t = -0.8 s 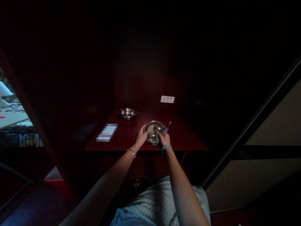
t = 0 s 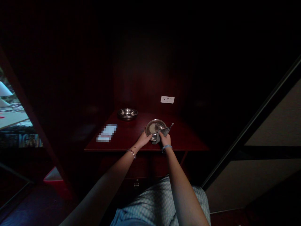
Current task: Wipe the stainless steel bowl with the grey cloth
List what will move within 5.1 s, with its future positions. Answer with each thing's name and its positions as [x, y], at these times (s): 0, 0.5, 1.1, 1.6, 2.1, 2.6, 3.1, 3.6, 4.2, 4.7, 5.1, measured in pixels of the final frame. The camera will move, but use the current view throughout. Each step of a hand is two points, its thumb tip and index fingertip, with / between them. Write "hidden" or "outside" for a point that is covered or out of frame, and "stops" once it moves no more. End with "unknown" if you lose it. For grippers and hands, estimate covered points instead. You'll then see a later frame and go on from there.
left hand: [152, 134]/[152, 127] [150, 133]/[150, 125] [152, 133]/[152, 128] [153, 133]/[153, 128] [152, 135]/[154, 133] [152, 135]/[154, 133] [151, 134]/[150, 125] [150, 134]/[150, 124] [151, 132]/[150, 125] [155, 135]/[152, 127] [153, 135]/[152, 127]

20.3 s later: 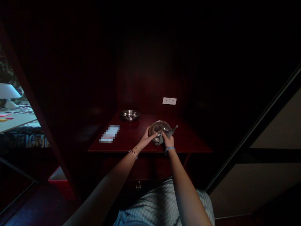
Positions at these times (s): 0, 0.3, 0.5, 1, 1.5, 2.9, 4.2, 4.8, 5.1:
left hand: [157, 134]/[154, 126] [156, 136]/[157, 134] [154, 134]/[155, 134] [152, 132]/[153, 134] [152, 134]/[152, 132] [156, 136]/[158, 133] [156, 134]/[158, 136] [153, 130]/[153, 126] [159, 137]/[159, 130]

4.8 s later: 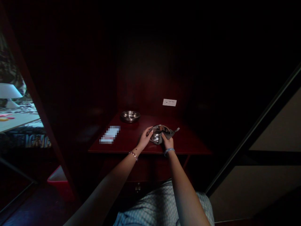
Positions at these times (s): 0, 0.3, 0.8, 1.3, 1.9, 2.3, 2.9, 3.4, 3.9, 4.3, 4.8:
left hand: [153, 131]/[153, 127] [159, 138]/[159, 131] [154, 136]/[155, 129] [156, 135]/[154, 128] [150, 129]/[151, 127] [150, 129]/[151, 127] [156, 134]/[154, 129] [154, 136]/[157, 133] [153, 131]/[154, 129] [154, 135]/[156, 133] [153, 135]/[155, 132]

